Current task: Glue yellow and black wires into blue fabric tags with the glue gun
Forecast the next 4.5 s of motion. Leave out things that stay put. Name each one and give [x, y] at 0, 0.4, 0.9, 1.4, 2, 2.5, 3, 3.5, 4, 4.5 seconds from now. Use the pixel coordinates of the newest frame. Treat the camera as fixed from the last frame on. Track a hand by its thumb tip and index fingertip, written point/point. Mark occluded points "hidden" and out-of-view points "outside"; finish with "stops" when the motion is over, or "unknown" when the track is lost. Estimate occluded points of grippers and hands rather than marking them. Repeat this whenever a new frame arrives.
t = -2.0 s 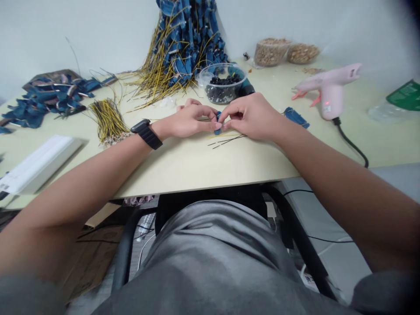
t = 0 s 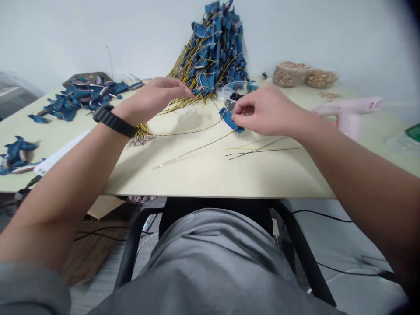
blue fabric tag with wires: [231, 120] [238, 120] [221, 130] [210, 129] [212, 129] [213, 130] [212, 130] [210, 123] [210, 121] [213, 124]
yellow and black wire pair: [197, 149] [221, 168] [225, 179] [222, 180] [221, 178] [226, 180] [250, 176] [266, 151] [267, 177] [271, 182]
right hand: [236, 120]/[238, 125] [247, 119]/[247, 124] [226, 130]/[230, 134] [211, 129]/[213, 129] [208, 127]/[224, 139] [207, 133]/[221, 139] [213, 133]/[223, 132] [258, 81]/[270, 87] [226, 120]/[223, 121] [224, 123]/[221, 126]

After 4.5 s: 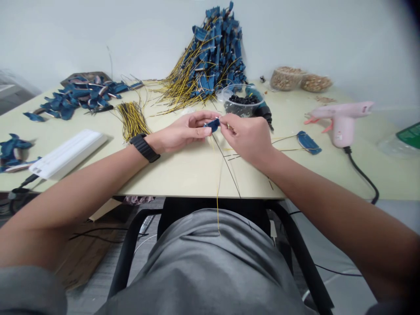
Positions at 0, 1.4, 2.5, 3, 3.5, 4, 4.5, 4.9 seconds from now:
yellow and black wire pair: [270, 183] hidden [263, 162] [262, 163] [259, 161] [260, 162] [252, 162] [249, 163]
left hand: [213, 135]/[221, 119] [217, 150]/[217, 122] [218, 156]/[217, 123] [218, 156]/[217, 124] [219, 154]/[218, 122] [219, 142]/[219, 120] [212, 115]/[214, 115] [211, 112]/[214, 116]
right hand: [223, 124]/[220, 127] [215, 122]/[222, 128] [217, 129]/[228, 132] [220, 129]/[227, 132] [219, 129]/[226, 132] [217, 125]/[225, 130] [214, 127]/[218, 132] [211, 129]/[218, 135]

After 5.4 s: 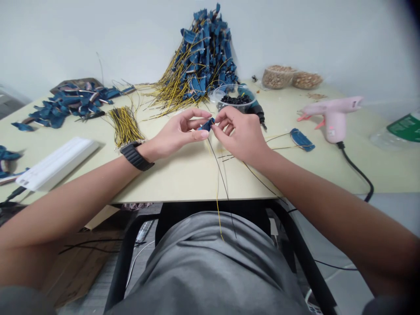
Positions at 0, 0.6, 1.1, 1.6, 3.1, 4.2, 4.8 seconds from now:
blue fabric tag with wires: [207, 125] [209, 130] [209, 131] [209, 129] [209, 131] [211, 134] [211, 135]
yellow and black wire pair: [253, 172] [259, 178] [259, 178] [256, 176] [248, 169] [257, 175] [258, 177]
left hand: [212, 141]/[210, 120] [218, 154]/[210, 123] [218, 154]/[213, 123] [218, 151]/[213, 122] [218, 153]/[211, 126] [217, 156]/[214, 128] [217, 159]/[216, 128]
right hand: [208, 130]/[216, 126] [216, 129]/[218, 134] [217, 129]/[214, 134] [216, 128]/[214, 134] [225, 129]/[221, 132] [221, 138]/[222, 147] [221, 139]/[220, 146]

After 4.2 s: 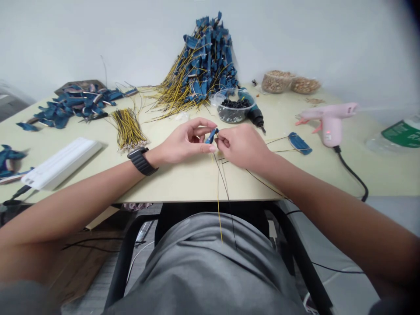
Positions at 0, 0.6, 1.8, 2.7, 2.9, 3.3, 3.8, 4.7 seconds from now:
blue fabric tag with wires: [211, 136] [211, 137] [207, 128] [204, 128] [203, 129] stops
pink glue gun: [331, 119] [331, 119] [331, 119] [283, 89] [261, 104] [255, 115] stops
yellow and black wire pair: [256, 178] [256, 179] [248, 172] [243, 175] [241, 175] [238, 177] stops
left hand: [217, 159]/[215, 131] [217, 161]/[216, 131] [214, 133]/[213, 123] [199, 120]/[208, 125] [199, 118]/[208, 126] [199, 117]/[204, 128] [203, 127]/[207, 129] [203, 127]/[209, 128]
right hand: [221, 141]/[222, 149] [221, 142]/[220, 149] [353, 148]/[360, 151] [261, 113]/[254, 111] [243, 125]/[240, 118] [240, 134]/[236, 128] [242, 134]/[237, 132] [243, 134]/[242, 134]

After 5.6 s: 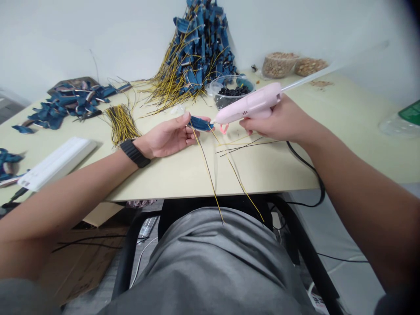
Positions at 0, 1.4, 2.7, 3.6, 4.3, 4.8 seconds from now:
blue fabric tag with wires: [201, 123] [202, 126] [206, 130] stops
pink glue gun: [255, 104] [254, 104] [249, 107] [287, 78] [347, 97] [336, 103]
left hand: [199, 116]/[205, 121] [200, 121]/[206, 122] [207, 120]/[208, 125] [206, 127]/[212, 127] [205, 128]/[212, 127] [202, 124]/[211, 126]
right hand: [239, 129]/[246, 124] [237, 130]/[244, 121] [229, 134]/[244, 128] [252, 112]/[261, 107] [316, 116]/[319, 122] unknown

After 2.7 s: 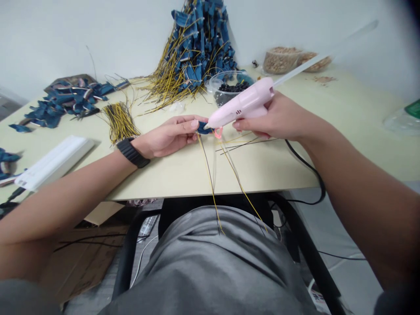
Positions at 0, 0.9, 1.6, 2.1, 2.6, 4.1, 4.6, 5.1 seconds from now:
pink glue gun: [247, 103] [287, 71] [345, 95] [336, 99] stops
left hand: [205, 118]/[207, 123] [204, 125]/[211, 125] [203, 126]/[211, 125] [200, 122]/[210, 124] [200, 129]/[208, 122] stops
right hand: [228, 132]/[244, 125] [251, 109]/[261, 103] [318, 113]/[321, 119] unknown

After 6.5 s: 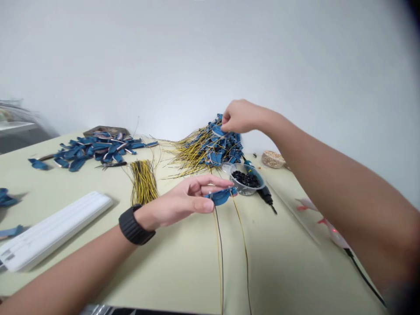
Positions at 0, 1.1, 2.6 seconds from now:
blue fabric tag with wires: [222, 196] [215, 203] [212, 176]
yellow and black wire pair: [245, 249] [237, 270] [224, 238]
left hand: [213, 205]/[232, 185] [215, 201]/[218, 197] [215, 161]/[213, 172]
right hand: [226, 131]/[224, 132] [211, 200]/[213, 197] [217, 176]/[217, 181]

